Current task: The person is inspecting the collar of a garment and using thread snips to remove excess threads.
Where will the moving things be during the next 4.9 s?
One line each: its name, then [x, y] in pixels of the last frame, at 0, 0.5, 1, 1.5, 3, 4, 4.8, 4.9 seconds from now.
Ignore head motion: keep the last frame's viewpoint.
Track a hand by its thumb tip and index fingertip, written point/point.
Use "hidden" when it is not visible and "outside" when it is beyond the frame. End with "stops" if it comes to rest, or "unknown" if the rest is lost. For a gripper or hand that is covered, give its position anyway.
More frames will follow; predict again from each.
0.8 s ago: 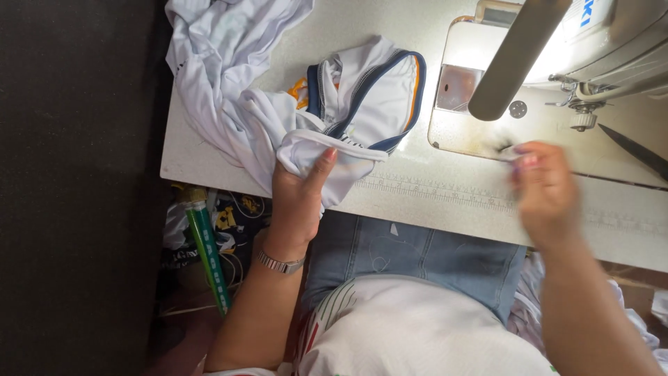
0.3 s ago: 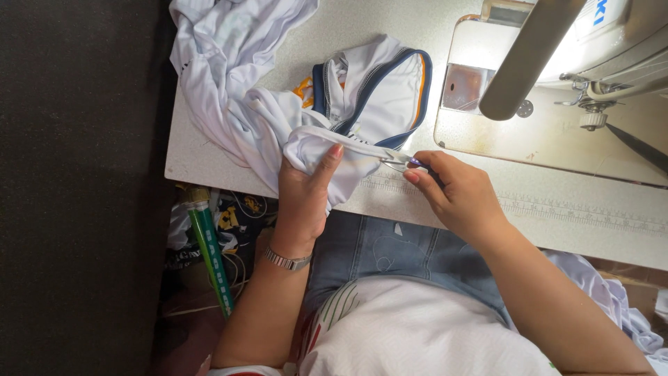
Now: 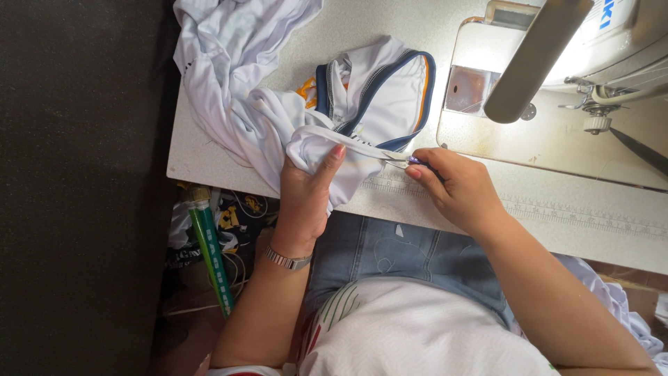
white jersey with navy and orange trim: [300, 115] [300, 115] [300, 116] [301, 116] [309, 132] stops
purple-handled thread snips: [411, 161] [428, 150] [472, 131] [405, 164] [412, 200] [437, 183] [422, 214] [434, 201]
left hand: [349, 146]/[327, 128] [351, 146]/[330, 134] [365, 157]/[324, 141] [365, 150]/[325, 135] [385, 237]/[395, 241] [396, 210]/[392, 192] [412, 231]/[404, 225] [411, 255]/[401, 240]
right hand: [410, 168]/[413, 159] [415, 166]/[413, 132] [442, 129]/[445, 137] [401, 169]/[409, 166] [420, 206]/[429, 210] [416, 198]/[419, 212] [415, 219]/[423, 212] [427, 212]/[438, 202]

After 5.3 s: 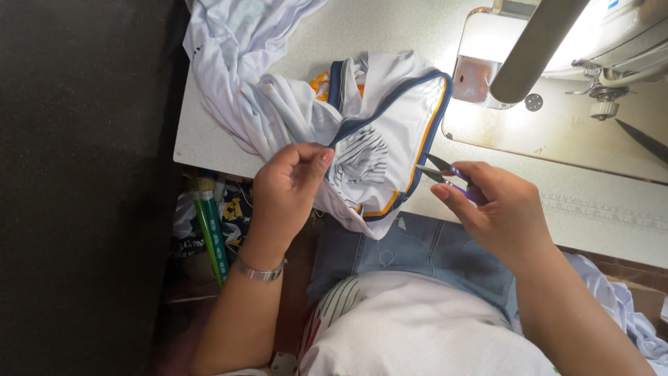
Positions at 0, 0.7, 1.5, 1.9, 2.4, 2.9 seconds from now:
white jersey with navy and orange trim: [316, 119] [314, 119] [316, 118] [317, 119] [329, 121] [330, 122]
purple-handled thread snips: [453, 178] [406, 170] [409, 169] [444, 157] [470, 168] [444, 197]
left hand: [329, 160]/[329, 156] [356, 149]/[368, 156] [360, 159]/[368, 169] [391, 172]/[390, 178] [401, 168]/[393, 171] [433, 177]/[418, 178]
right hand: [439, 191]/[452, 177] [397, 179]/[410, 172] [399, 175]/[414, 174] [440, 166]/[447, 168] [463, 178]/[470, 150] [432, 200]/[441, 195]

